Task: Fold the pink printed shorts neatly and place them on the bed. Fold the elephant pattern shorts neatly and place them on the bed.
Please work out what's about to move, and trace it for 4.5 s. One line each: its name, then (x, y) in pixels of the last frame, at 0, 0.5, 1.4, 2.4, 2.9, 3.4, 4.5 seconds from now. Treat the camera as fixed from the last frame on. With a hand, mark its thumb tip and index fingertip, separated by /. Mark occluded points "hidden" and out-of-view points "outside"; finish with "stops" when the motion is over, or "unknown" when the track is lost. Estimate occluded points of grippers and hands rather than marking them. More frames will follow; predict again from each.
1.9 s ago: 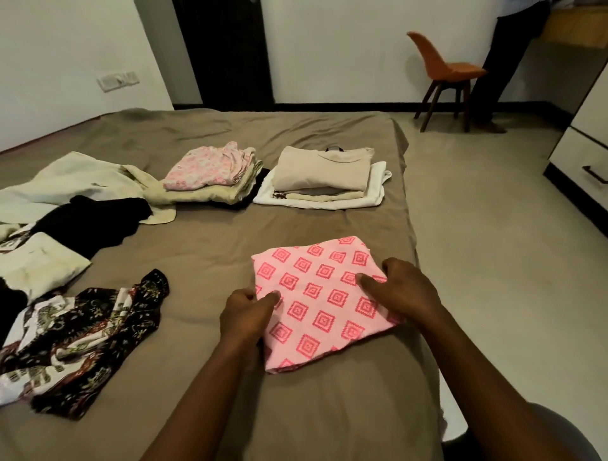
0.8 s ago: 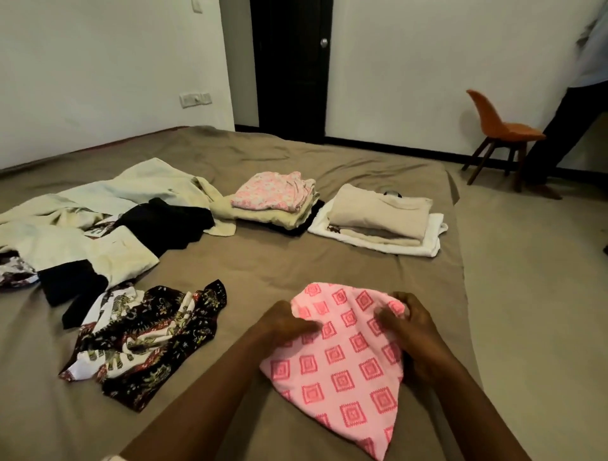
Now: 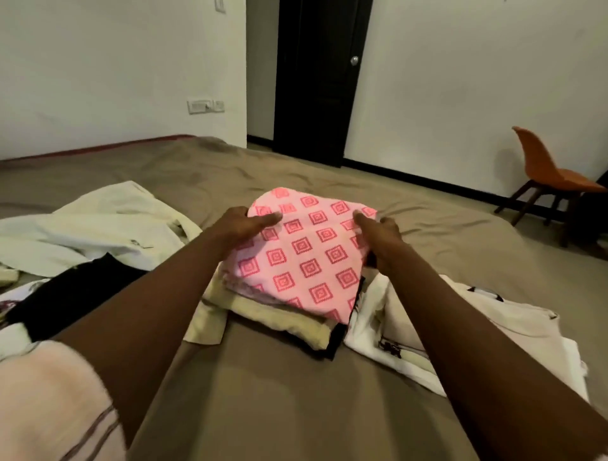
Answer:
pink diamond-print shorts: (304, 252) (290, 271) stops
elephant pattern shorts: (17, 295) (17, 295) outside outside (178, 444) (123, 204) outside
left hand: (280, 221)/(270, 229) (59, 453)/(61, 407) outside outside outside unknown
right hand: (349, 218)/(362, 221) (236, 442)/(266, 387) outside outside outside unknown

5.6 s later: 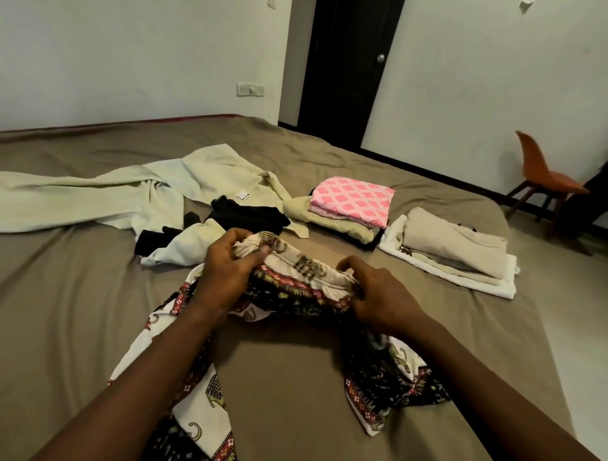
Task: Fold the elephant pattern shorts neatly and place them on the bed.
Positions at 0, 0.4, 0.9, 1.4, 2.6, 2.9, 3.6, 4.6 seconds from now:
elephant pattern shorts: (280, 299) (322, 256) hidden (440, 289) outside outside (293, 449) (301, 375)
left hand: (266, 250)/(260, 242) (249, 108)/(235, 77) unknown
right hand: (348, 295)/(338, 271) (473, 182)/(456, 175) unknown

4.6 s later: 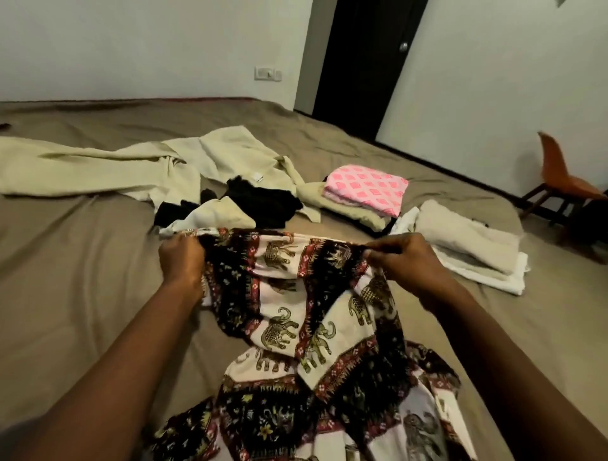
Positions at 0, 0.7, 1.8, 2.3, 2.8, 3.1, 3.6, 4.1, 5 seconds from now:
elephant pattern shorts: (309, 347) (295, 359) (358, 323) outside outside (455, 238) (247, 309) (254, 315) (313, 323)
left hand: (193, 231)/(197, 231) (183, 241)/(184, 232) (257, 205)/(263, 214) outside unknown
right hand: (367, 250)/(362, 250) (338, 329)/(346, 333) (453, 240)/(451, 246) outside unknown

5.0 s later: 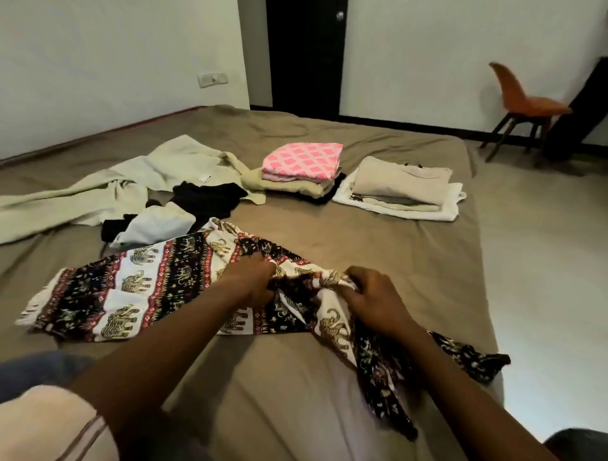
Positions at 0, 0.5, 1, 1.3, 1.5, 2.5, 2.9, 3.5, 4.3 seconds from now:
elephant pattern shorts: (242, 285) (248, 306) (255, 304) (272, 294) (295, 288) (340, 263) (351, 265) (359, 260) (307, 281)
left hand: (276, 294)/(273, 275) (217, 266)/(218, 272) (247, 245)/(250, 248) (304, 203)/(300, 200) (320, 193)/(321, 190) (382, 200)/(378, 204) (391, 214)/(387, 210) (395, 190)/(391, 199) (333, 278)/(347, 269)
right hand: (336, 285)/(340, 289) (310, 314)/(316, 303) (318, 288)/(329, 294) (299, 337)/(305, 337) (383, 254)/(379, 259) (460, 241)/(449, 237) (440, 247)/(449, 233) (447, 236)/(451, 248) (369, 286)/(380, 294)

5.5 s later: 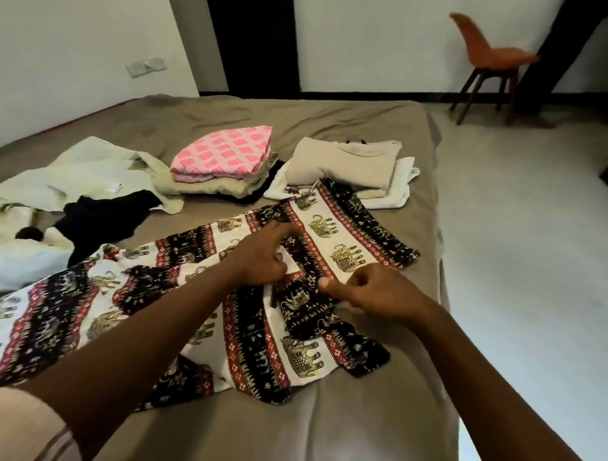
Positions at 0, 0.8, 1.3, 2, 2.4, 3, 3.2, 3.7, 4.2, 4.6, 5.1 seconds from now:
elephant pattern shorts: (228, 314) (265, 274) (282, 279) (287, 269) (274, 279) (150, 320) (141, 329) (135, 331) (116, 320) (119, 327) (134, 327)
left hand: (285, 266)/(300, 232) (302, 171)/(301, 167) (323, 184)/(320, 184) (334, 167)/(329, 167) (334, 178)/(330, 165) (75, 267)/(78, 262) (87, 268)/(86, 255) (71, 263)/(70, 251) outside outside (98, 251)/(99, 248)
right hand: (319, 285)/(348, 302) (400, 239)/(396, 218) (391, 244)/(393, 220) (396, 238)/(406, 241) (398, 241)/(408, 236) (181, 242)/(188, 249) (108, 235)/(138, 250) (95, 251)/(106, 250) (1, 295)/(19, 287) outside (181, 229)/(183, 224)

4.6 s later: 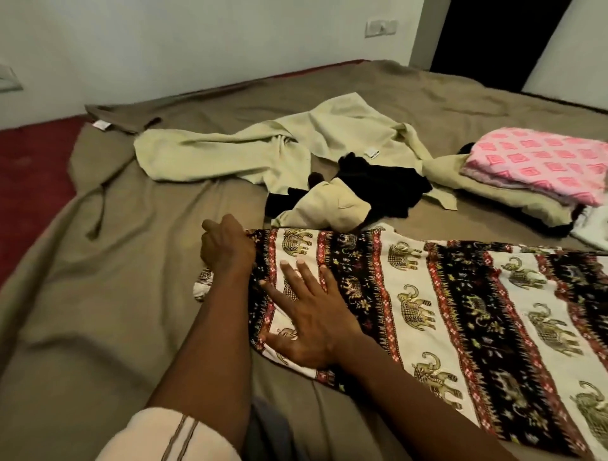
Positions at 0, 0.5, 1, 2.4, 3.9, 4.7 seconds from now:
elephant pattern shorts: (418, 323) (424, 328) (454, 336) (588, 366) (467, 330) (497, 350)
left hand: (239, 236)/(232, 229) (425, 236)/(423, 232) (496, 250)/(480, 247) outside (489, 252)/(492, 228) outside
right hand: (263, 331)/(266, 278) (512, 249)/(507, 241) (574, 252)/(569, 253) outside (586, 376)/(566, 370) outside

